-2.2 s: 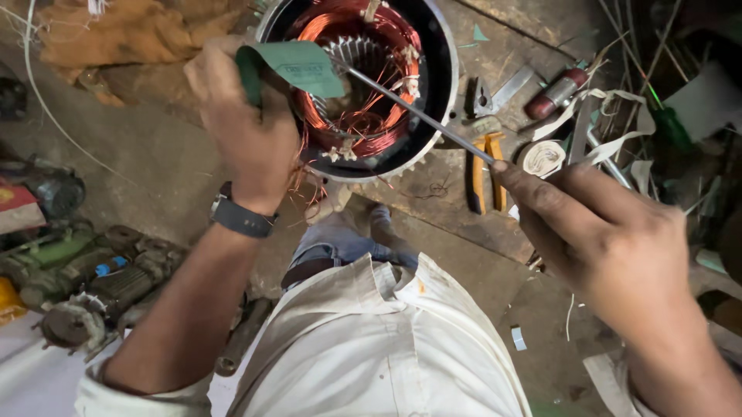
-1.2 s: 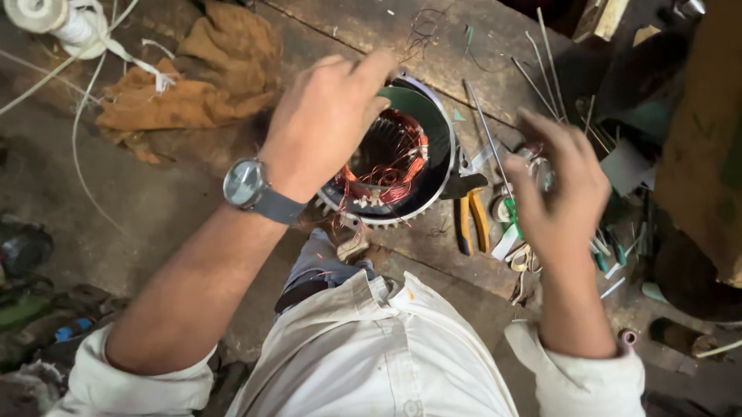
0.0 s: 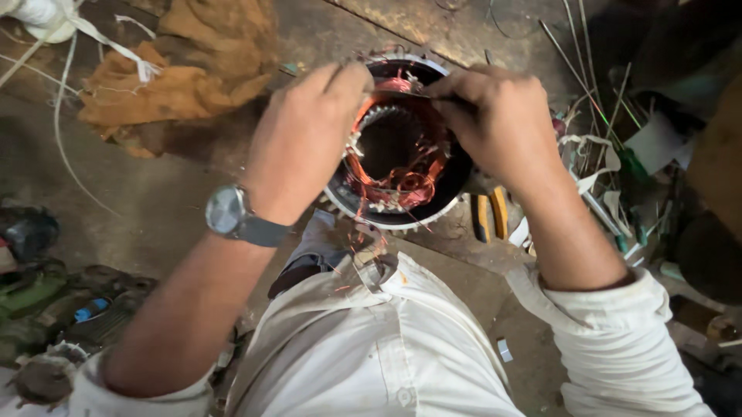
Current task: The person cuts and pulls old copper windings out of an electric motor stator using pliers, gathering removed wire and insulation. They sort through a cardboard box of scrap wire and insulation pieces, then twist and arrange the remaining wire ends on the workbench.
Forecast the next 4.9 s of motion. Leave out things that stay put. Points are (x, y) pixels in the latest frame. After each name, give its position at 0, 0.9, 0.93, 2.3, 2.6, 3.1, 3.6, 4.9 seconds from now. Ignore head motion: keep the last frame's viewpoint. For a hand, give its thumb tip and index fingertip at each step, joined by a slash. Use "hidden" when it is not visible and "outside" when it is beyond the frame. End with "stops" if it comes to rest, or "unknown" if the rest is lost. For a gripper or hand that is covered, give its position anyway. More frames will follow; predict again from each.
green insulation paper: (400, 95) (380, 88) (381, 89) (388, 88) (385, 87) (383, 81) (389, 89) (408, 93)
left hand: (363, 94)/(361, 84) (354, 88)/(345, 93) (353, 88)/(345, 93) (347, 88)/(333, 106) (350, 89)/(328, 103) (326, 91)/(332, 78) (332, 112)/(336, 95) (362, 84)/(361, 71)
right hand: (438, 106)/(434, 90) (409, 97)/(403, 79) (409, 96)/(404, 80) (423, 96)/(419, 82) (421, 93)/(417, 79) (429, 94)/(428, 84) (441, 105)/(446, 96) (431, 98)/(438, 88)

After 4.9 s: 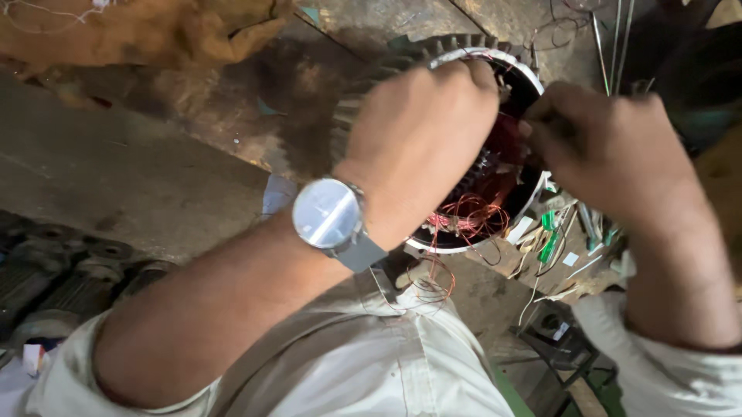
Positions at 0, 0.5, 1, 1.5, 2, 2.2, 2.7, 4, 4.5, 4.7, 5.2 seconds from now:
green insulation paper: (508, 117) (466, 106) (465, 107) (475, 109) (475, 109) (476, 109) (468, 109) (491, 114) stops
left hand: (461, 100)/(460, 81) (458, 102)/(432, 91) (458, 105)/(433, 102) (443, 117)/(414, 121) (437, 114)/(408, 130) (442, 114)/(410, 130) (449, 115)/(415, 131) (446, 96)/(442, 101) (446, 101)/(446, 92) (441, 136)/(459, 113) (428, 137)/(466, 98)
right hand: (527, 124)/(536, 113) (528, 117)/(538, 111) (519, 142)/(518, 101) (518, 128)/(537, 113) (531, 135)/(540, 119) (530, 138)/(537, 121) (522, 133)/(538, 128) (524, 128)/(532, 119) (534, 127)/(539, 118) (531, 127)/(542, 115) (551, 118)/(583, 97)

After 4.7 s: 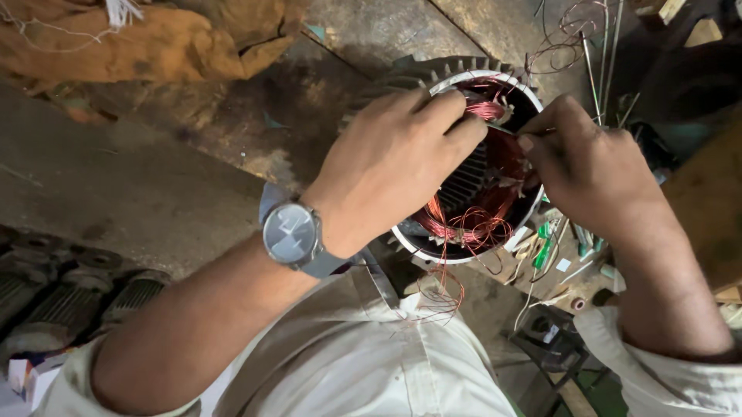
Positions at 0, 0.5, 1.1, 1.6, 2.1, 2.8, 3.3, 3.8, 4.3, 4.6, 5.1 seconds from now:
motor stator with copper windings: (457, 162) (457, 162) (457, 162) (457, 162) (457, 162) (457, 162) (457, 162) (460, 169) (441, 169) (461, 136) (484, 142)
green insulation paper: (499, 129) (494, 126) (501, 130) hidden hidden (502, 127) (502, 127) (491, 128) (439, 119) (414, 119) (435, 127)
left hand: (447, 151)/(465, 130) (436, 152)/(471, 116) (446, 146)/(478, 119) (441, 143)/(476, 114) (431, 146)/(466, 121) (363, 38)/(354, 68) (336, 167)/(333, 99) (521, 38)/(523, 66) (394, 56)/(424, 45) (369, 169)/(345, 109) (385, 196)/(407, 175)
right hand: (528, 142)/(538, 130) (547, 133)/(576, 114) (603, 36)/outside (451, 199)/(555, 112) (494, 84)/outside (680, 148)/(620, 170) (521, 242)/(538, 195) (400, 282)/(470, 250) (473, 275)/(482, 216) (578, 121)/(549, 81) (505, 245)/(502, 236)

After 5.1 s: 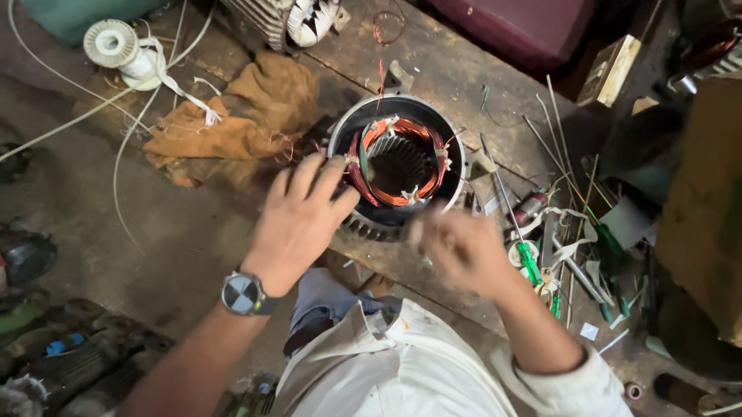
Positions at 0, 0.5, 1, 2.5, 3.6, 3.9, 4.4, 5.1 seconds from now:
left hand: (334, 206)/(348, 191) (295, 295)/(277, 282) (317, 213)/(344, 191) (468, 195)/(500, 182) (475, 232)/(495, 229) (461, 228)/(485, 225) (463, 227)/(491, 220) (483, 215)/(518, 207)
right hand: (418, 232)/(414, 224) (394, 205)/(405, 176) (377, 255)/(366, 254) (515, 213)/(506, 194) (538, 243)/(533, 239) (596, 252)/(575, 272) (516, 241)/(508, 240) (443, 209)/(453, 187)

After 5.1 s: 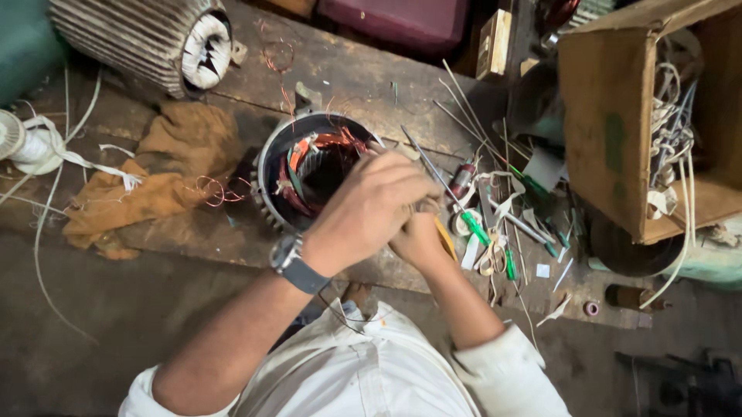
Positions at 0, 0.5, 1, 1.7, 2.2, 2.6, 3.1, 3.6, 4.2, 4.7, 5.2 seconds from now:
thin white insulation sleeve: hidden hidden hidden hidden hidden hidden hidden hidden (530, 143) (565, 230) (444, 360)
left hand: (411, 202)/(437, 187) (282, 250)/(296, 218) (187, 321)/(189, 338) (303, 263)/(329, 236) (362, 220)/(359, 214) (371, 212)/(364, 206) (299, 282)/(289, 268) (296, 283)/(275, 277) (296, 277)/(298, 277) (305, 270)/(298, 268) (303, 286)/(306, 275)
right hand: (383, 206)/(385, 184) (551, 218)/(537, 210) (510, 283)/(507, 277) (422, 214)/(418, 202) (381, 236)/(383, 222) (376, 222)/(376, 212) (501, 185)/(502, 180) (490, 150)/(497, 147) (538, 161)/(540, 156) (584, 227)/(602, 225) (444, 286)/(444, 267)

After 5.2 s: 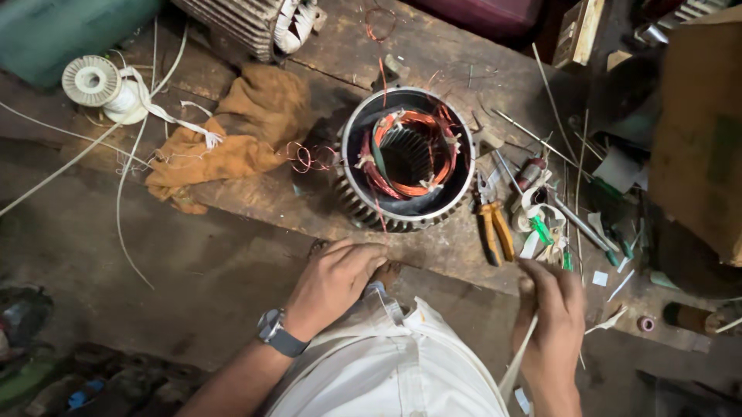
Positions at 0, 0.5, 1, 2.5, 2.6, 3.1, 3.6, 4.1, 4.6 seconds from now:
thin white insulation sleeve: (518, 357) (436, 267) (419, 269) (601, 214) (602, 240) (593, 239) (602, 251) (613, 267) (610, 280)
brass-handled scissors: (552, 243) (552, 243) (552, 243) (550, 308) (529, 305) (533, 308) (578, 276) (552, 260) (552, 260)
white cloth tape strip: (577, 181) (577, 181) (577, 181) (577, 181) (559, 245) (549, 243) stops
left hand: (377, 264)/(380, 254) (382, 264)/(388, 254) (397, 268)/(405, 253) (542, 249)/(534, 245) (545, 261)/(537, 256) (529, 269)/(522, 265) (580, 331)/(586, 341) (383, 222)/(401, 199) (384, 303)/(399, 293)
right hand: (523, 284)/(527, 264) (443, 282)/(445, 261) (414, 283)/(419, 276) (546, 334)/(534, 333) (526, 333)/(525, 337) (528, 338)/(536, 346) (544, 297)/(531, 298) (584, 284)/(559, 279) (572, 296)/(547, 285)

